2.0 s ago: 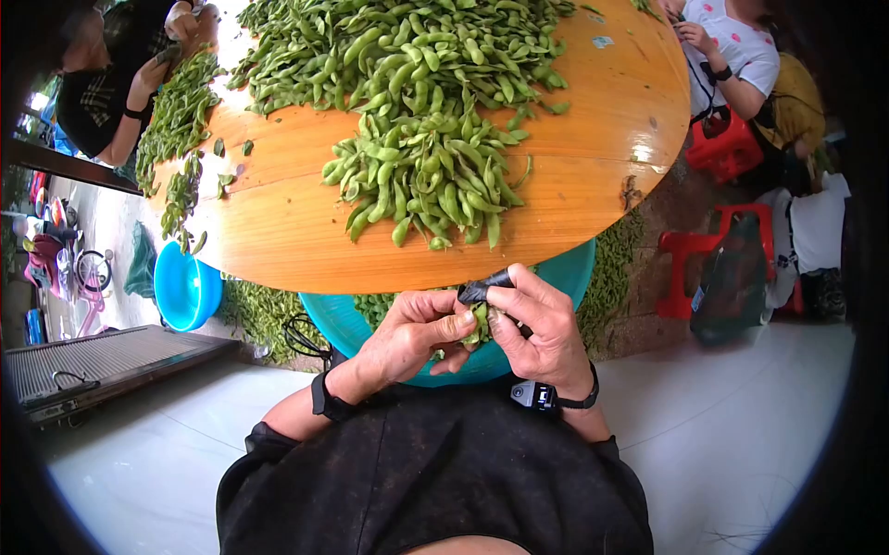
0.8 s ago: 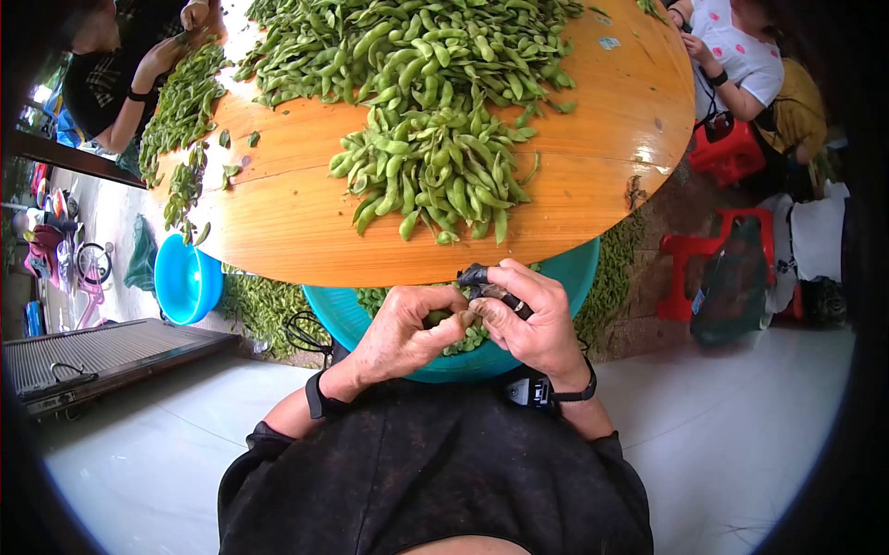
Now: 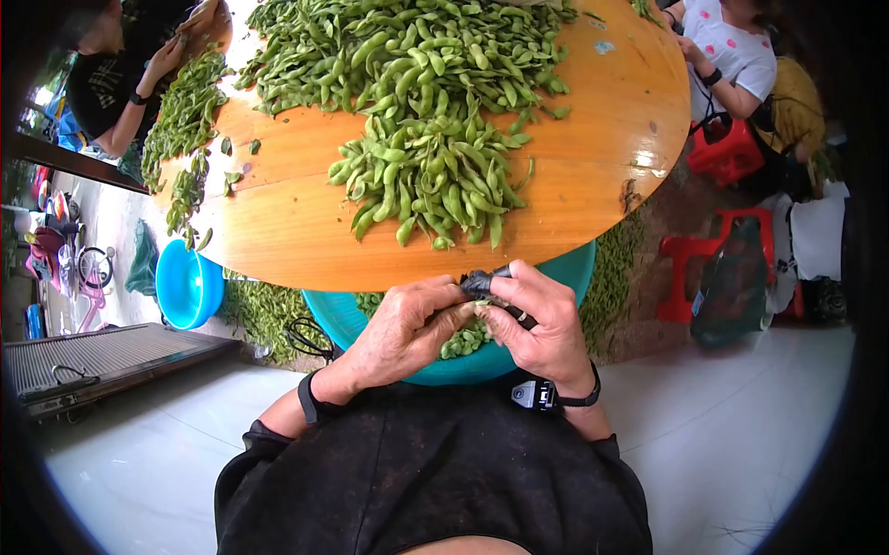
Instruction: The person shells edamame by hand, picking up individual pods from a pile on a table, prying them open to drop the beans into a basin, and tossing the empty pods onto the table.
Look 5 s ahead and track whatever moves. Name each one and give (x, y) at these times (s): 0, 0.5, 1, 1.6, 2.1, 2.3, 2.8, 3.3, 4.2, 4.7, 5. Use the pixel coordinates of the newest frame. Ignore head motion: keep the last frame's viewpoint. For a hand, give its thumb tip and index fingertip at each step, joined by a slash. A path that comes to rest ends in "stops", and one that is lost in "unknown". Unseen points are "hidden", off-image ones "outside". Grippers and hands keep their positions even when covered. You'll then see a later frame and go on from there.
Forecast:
small black shelling tool: (489, 289) (698, 289) (556, 259) (462, 262) (466, 277) (466, 281) (663, 296) (524, 284) (482, 271) (476, 277) (481, 282)
green edamame pod: (478, 307) (664, 285) hidden hidden hidden hidden hidden hidden hidden hidden hidden
green edamame pod: (404, 230) (404, 230) (399, 230) (447, 270) (450, 281) (449, 284) (644, 273) hidden hidden hidden hidden
green edamame pod: hidden hidden hidden hidden hidden hidden hidden (429, 259) (460, 279) (462, 294) (461, 285)
left hand: (467, 304)/(470, 306) (526, 335)/(552, 283) (397, 243)/(391, 222) (438, 278)/(428, 282) (456, 302)/(441, 270) (443, 290)/(447, 256) (405, 268)/(422, 236) (423, 261)/(421, 254) (448, 283)/(452, 281) (449, 298)/(447, 299) (462, 292)/(449, 283)
right hand: (482, 314)/(478, 282) (685, 289)/(688, 274) (554, 276)/(545, 247) (462, 283)/(446, 264) (465, 294)/(460, 275) (462, 294)/(456, 272) (655, 293)/(656, 271) (519, 297)/(510, 275) (479, 292)/(466, 268) (479, 297)/(464, 287) (476, 296)/(472, 271)

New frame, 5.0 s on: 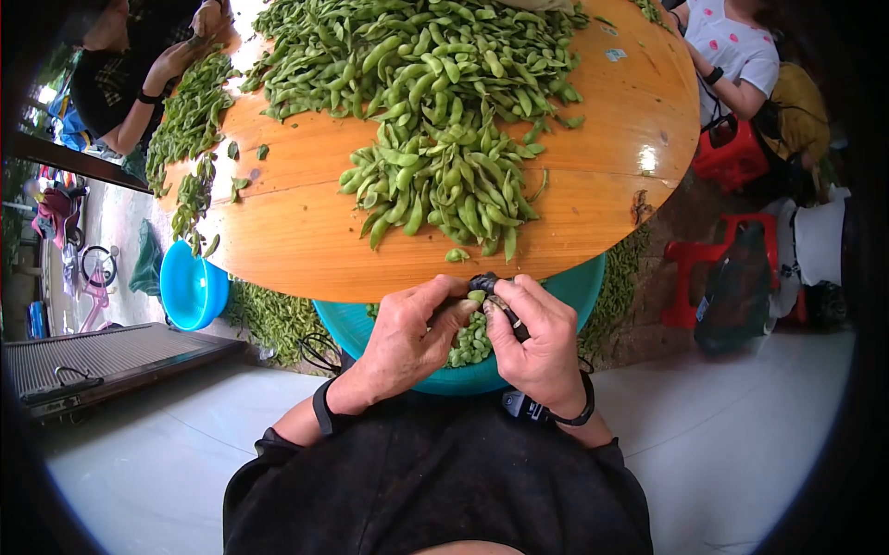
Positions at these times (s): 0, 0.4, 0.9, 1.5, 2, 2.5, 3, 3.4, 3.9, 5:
small black shelling tool: (496, 296) (489, 298) (493, 304) (647, 291) (473, 273) (488, 274) (491, 295) (483, 281) (494, 285) (495, 282)
green edamame pod: (378, 232) (378, 232) (378, 232) (372, 230) (458, 270) (470, 278) (466, 294) (458, 280) (467, 287) hidden
left hand: (476, 306)/(463, 296) (461, 304)/(461, 302) (458, 320)/(480, 296) (372, 242)/(367, 217) (435, 278)/(440, 284) (453, 288)/(447, 299) (479, 309)/(460, 276) (448, 285)/(467, 269) (449, 293)/(474, 279) (457, 304)/(455, 292)
right hand: (490, 310)/(487, 285) (485, 309)/(483, 291) (492, 317)/(490, 300) (640, 294)/(644, 274) (472, 291)/(454, 268) (483, 290)/(468, 276) (481, 311)/(478, 285) (479, 295)/(477, 274) (491, 297)/(492, 276) (491, 297)/(476, 275)

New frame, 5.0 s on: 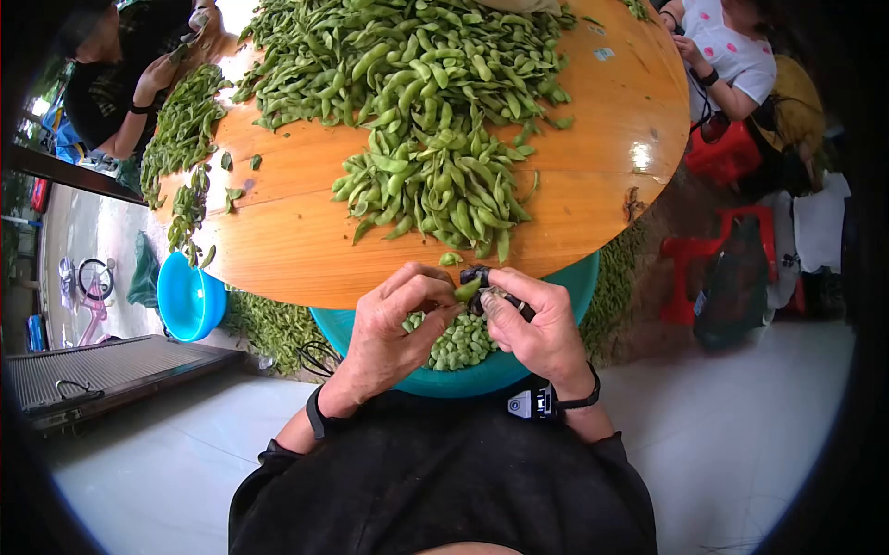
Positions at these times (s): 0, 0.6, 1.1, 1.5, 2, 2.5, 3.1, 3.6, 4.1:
small black shelling tool: (489, 284) (489, 290) (493, 286) (488, 284) (666, 300) (534, 281) (457, 275) (462, 283) (464, 279)
green edamame pod: (468, 290) (478, 306) (474, 295) (460, 290) (635, 284) hidden hidden hidden hidden
green edamame pod: hidden hidden hidden hidden hidden (359, 228) (432, 280) (444, 293) (452, 292)
left hand: (452, 307)/(449, 296) (462, 317)/(451, 303) (470, 310)/(464, 295) (463, 295)/(473, 299) (440, 343)/(457, 329) (361, 246)/(357, 225) (415, 289)/(420, 287) (439, 300)/(434, 304) (454, 292)/(447, 305)
right hand: (485, 299)/(470, 278) (499, 307)/(477, 296) (490, 302)/(485, 287) (484, 303)/(483, 281) (653, 298)/(648, 283) (531, 288)/(526, 267) (452, 297)/(440, 269) (464, 301)/(453, 280) (467, 296)/(455, 279)

